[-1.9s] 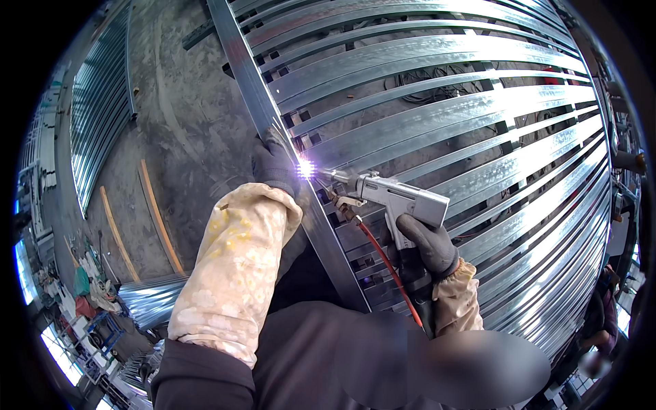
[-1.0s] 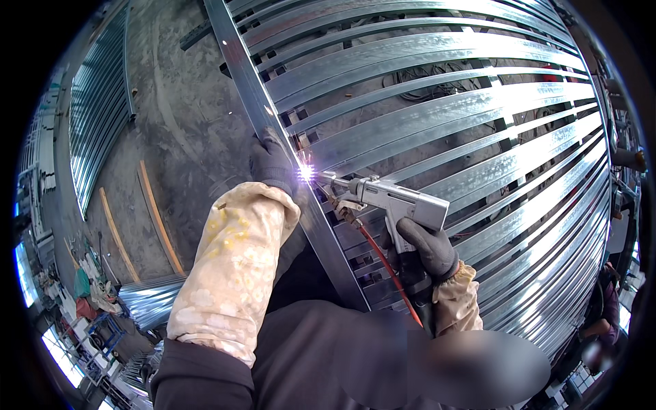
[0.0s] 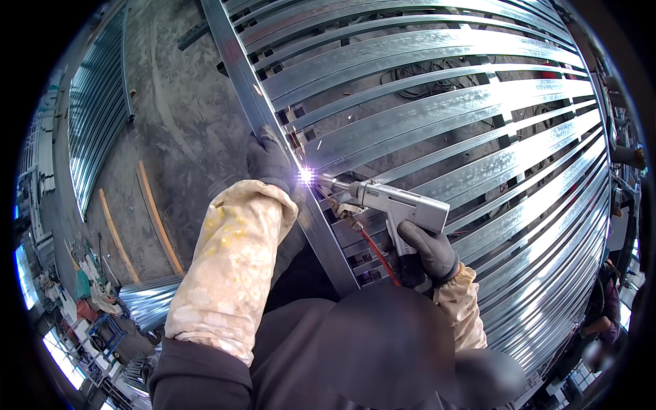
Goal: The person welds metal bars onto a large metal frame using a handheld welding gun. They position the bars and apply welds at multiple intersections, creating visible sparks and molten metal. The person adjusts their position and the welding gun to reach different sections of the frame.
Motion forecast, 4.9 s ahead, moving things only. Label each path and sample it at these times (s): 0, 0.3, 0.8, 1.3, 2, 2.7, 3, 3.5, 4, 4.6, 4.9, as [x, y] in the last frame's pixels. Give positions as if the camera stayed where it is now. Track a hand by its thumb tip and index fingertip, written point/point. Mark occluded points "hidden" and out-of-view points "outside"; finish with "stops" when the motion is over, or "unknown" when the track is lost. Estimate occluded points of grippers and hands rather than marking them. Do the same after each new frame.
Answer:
silver handheld welding gun: [401, 206] [401, 207] [403, 209] [404, 212] [404, 217] [395, 225] [388, 228] [385, 229] [416, 196] [386, 178] [385, 178]
right hand: [401, 227]/[389, 221] [400, 230]/[390, 224] [407, 227]/[393, 232] [404, 233]/[392, 232] [405, 237]/[391, 235] [388, 258]/[381, 238] [381, 258]/[374, 237] [378, 264]/[373, 227] [410, 229]/[399, 201] [381, 201]/[372, 207] [381, 197]/[370, 203]

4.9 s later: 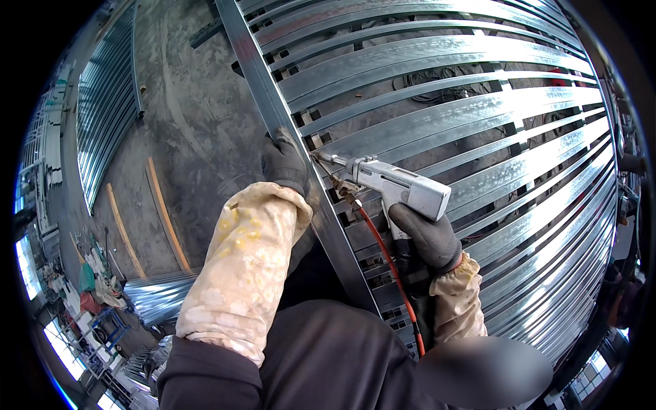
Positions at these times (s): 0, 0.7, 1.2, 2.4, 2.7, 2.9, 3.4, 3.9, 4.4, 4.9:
silver handheld welding gun: [400, 186] [399, 186] [399, 189] [400, 192] [402, 192] [405, 193] [400, 192] [401, 194] [405, 193] [429, 192]
right hand: [396, 204]/[385, 209] [392, 209]/[384, 214] [394, 212]/[386, 221] [394, 215]/[386, 218] [396, 218]/[386, 217] [398, 218]/[387, 217] [395, 217]/[389, 226] [395, 217]/[388, 225] [398, 219]/[388, 223] [428, 221]/[412, 212]

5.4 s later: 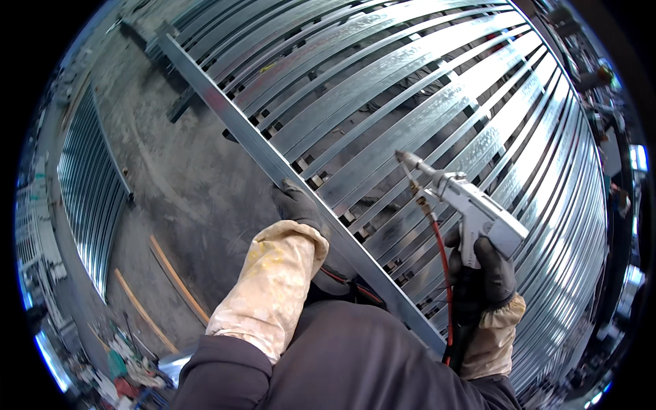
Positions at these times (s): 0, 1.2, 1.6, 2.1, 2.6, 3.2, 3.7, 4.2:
silver handheld welding gun: [479, 211] [544, 345] [336, 272] [276, 181] [266, 130] [273, 129] [278, 125] [283, 123]
left hand: [283, 180]/[281, 182] [329, 261]/[374, 235] [198, 132]/[246, 129] [203, 134]/[254, 133] [206, 99]/[228, 105] [211, 98]/[231, 104] [215, 95]/[231, 100] [221, 92]/[236, 101]
right hand: [482, 236]/[467, 215] [530, 343]/[532, 314] [328, 256]/[334, 244] [273, 151]/[280, 143] [250, 104]/[269, 114] [264, 103]/[280, 120] [272, 101]/[284, 118] [278, 99]/[287, 116]

